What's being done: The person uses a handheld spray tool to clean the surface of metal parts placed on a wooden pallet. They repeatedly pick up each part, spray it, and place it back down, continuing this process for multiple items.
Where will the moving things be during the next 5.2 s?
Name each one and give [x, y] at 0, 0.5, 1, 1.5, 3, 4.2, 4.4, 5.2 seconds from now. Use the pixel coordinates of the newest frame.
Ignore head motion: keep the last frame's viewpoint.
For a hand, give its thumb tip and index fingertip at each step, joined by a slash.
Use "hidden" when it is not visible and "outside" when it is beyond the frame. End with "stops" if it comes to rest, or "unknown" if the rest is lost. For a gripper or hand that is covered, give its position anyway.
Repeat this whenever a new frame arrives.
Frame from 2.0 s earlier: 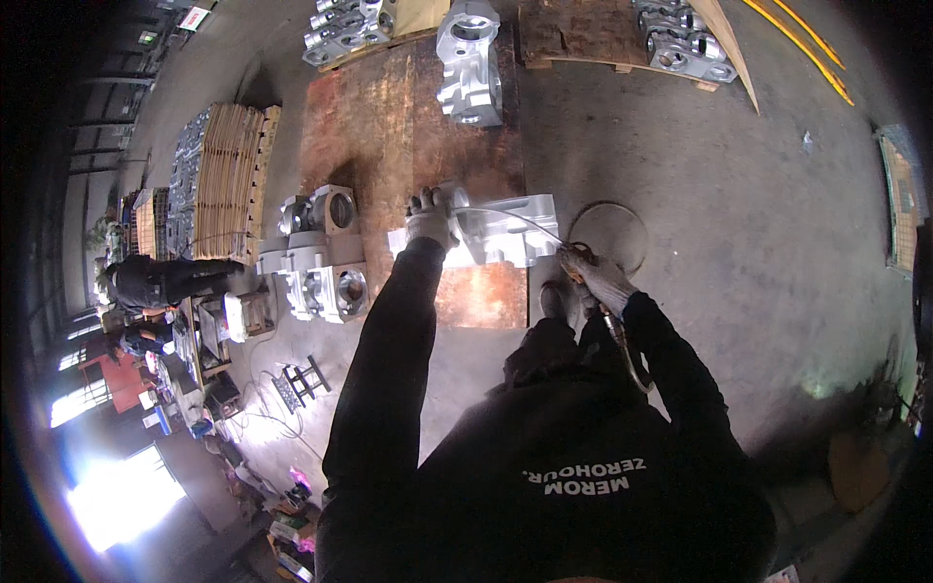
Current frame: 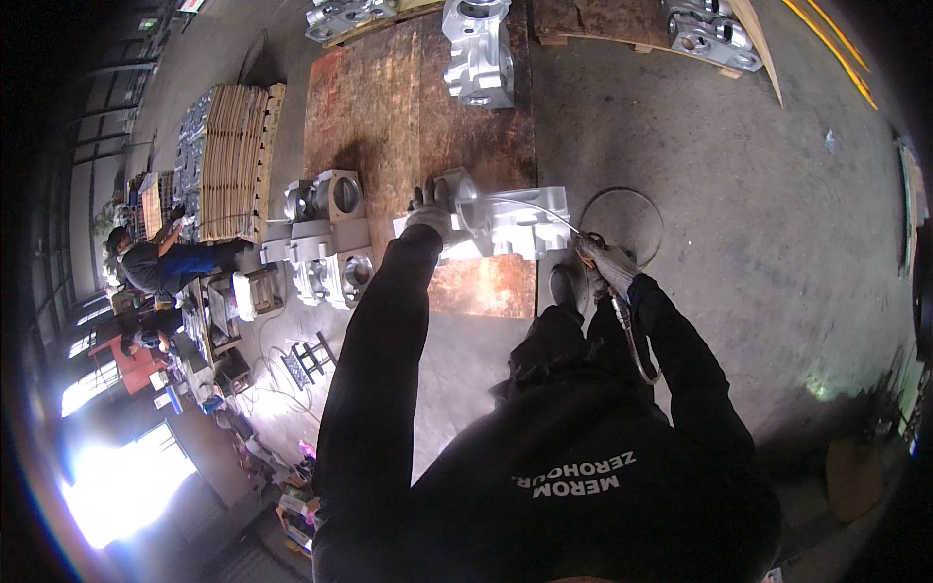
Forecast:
air spray gun with long curved nozzle: [589, 245] [570, 243] [601, 220] [552, 240] hidden [650, 260] [657, 252] [644, 250]
left hand: [474, 235]/[438, 181] [468, 241]/[436, 184] [467, 239]/[439, 179] [477, 228]/[444, 168] [461, 216]/[429, 183] [447, 222]/[418, 188] [445, 224]/[418, 188] [430, 232]/[411, 193]
right hand: [582, 244]/[589, 265] [566, 239]/[568, 261] [587, 230]/[588, 225] [552, 251]/[568, 246] [630, 283]/[637, 271] [648, 260]/[652, 281] [654, 254]/[655, 275] [637, 248]/[642, 269]

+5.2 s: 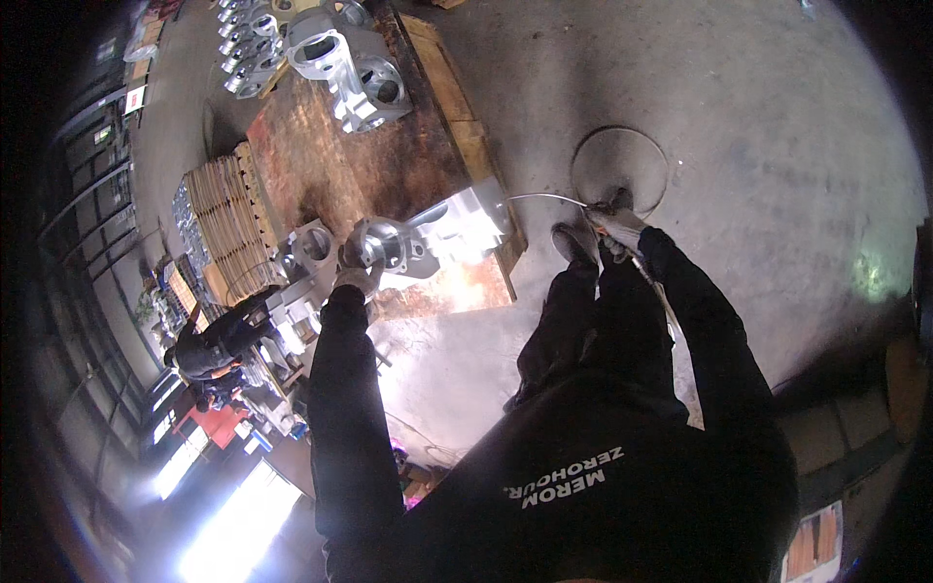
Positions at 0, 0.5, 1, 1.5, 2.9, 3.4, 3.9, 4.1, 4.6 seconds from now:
silver cast metal housing: [429, 238] [426, 235] [422, 241] [429, 238] [428, 228] [419, 239] [414, 244] [411, 244] [396, 273]
air spray gun with long curved nozzle: [596, 213] [607, 228] [591, 213] [614, 218] [587, 204] [375, 220] [344, 224] [334, 234] [315, 235]
left hand: [381, 265]/[352, 236] [385, 261]/[353, 233] [384, 264]/[352, 234] [387, 263]/[354, 242] [379, 242]/[389, 245] [376, 259]/[376, 258] [492, 257]/[484, 253] [487, 260]/[484, 257] [475, 300]/[450, 299]
right hand: [586, 214]/[600, 235] [598, 230]/[599, 234] [585, 224]/[588, 228] [607, 223]/[622, 242] [577, 214]/[579, 198] [378, 226]/[374, 206] [347, 227]/[341, 208] [334, 238]/[330, 219] [338, 253]/[330, 224]

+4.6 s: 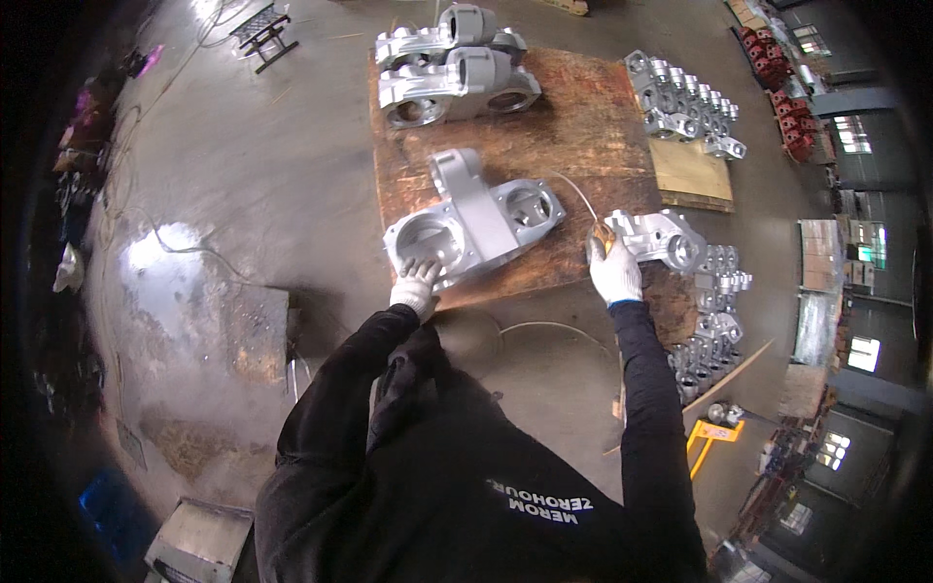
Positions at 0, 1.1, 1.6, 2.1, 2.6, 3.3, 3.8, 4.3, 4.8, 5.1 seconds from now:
air spray gun with long curved nozzle: [602, 235] [572, 293] [560, 270] [474, 426] [442, 352] [403, 361] [406, 387] [408, 377] [412, 365] [416, 366]
left hand: [431, 298]/[433, 269] [313, 358]/[314, 338] [255, 322]/[256, 316] [306, 264]/[313, 258] [352, 259]/[356, 253] [275, 237]/[274, 237] [306, 244]/[306, 243] [295, 246]/[300, 241] [300, 251]/[305, 247] [298, 250]/[300, 249]
right hand: [580, 250]/[598, 247] [563, 300]/[590, 293] [549, 278]/[574, 278] [461, 415]/[462, 411] [434, 362]/[440, 366] [402, 366]/[397, 367] [402, 382]/[394, 379] [406, 374]/[397, 375] [412, 362]/[397, 362] [417, 360]/[406, 362]

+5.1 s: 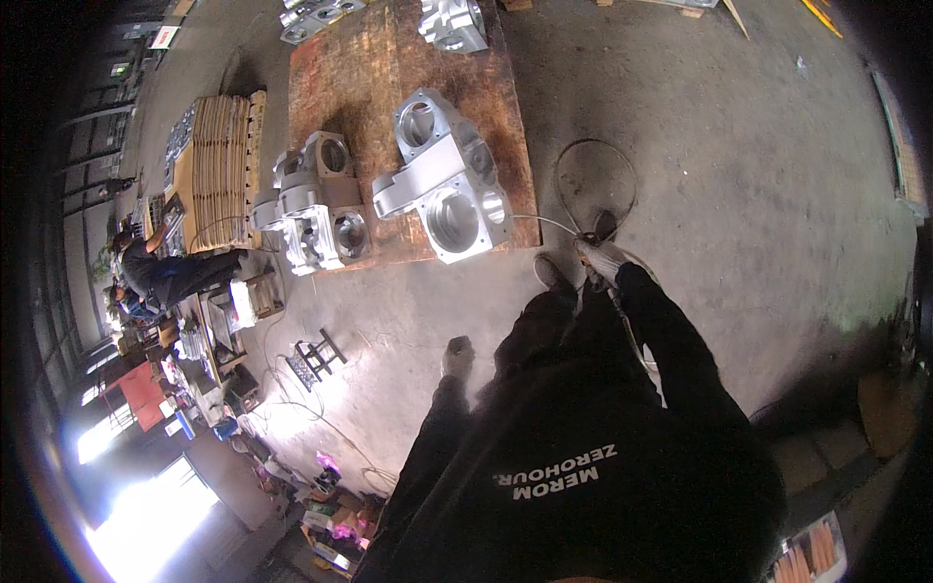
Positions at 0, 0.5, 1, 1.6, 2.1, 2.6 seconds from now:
air spray gun with long curved nozzle: [588, 243] [598, 222] [596, 216] stops
left hand: [466, 342]/[466, 339] [473, 330]/[471, 327] [480, 349]/[478, 344] [478, 323]/[476, 321] [475, 342]/[475, 342] [476, 328]/[476, 325]
right hand: [577, 243]/[583, 252] [585, 220]/[590, 238] [586, 217]/[595, 237] [586, 218]/[590, 231] [580, 213]/[590, 231] [577, 212]/[586, 227]

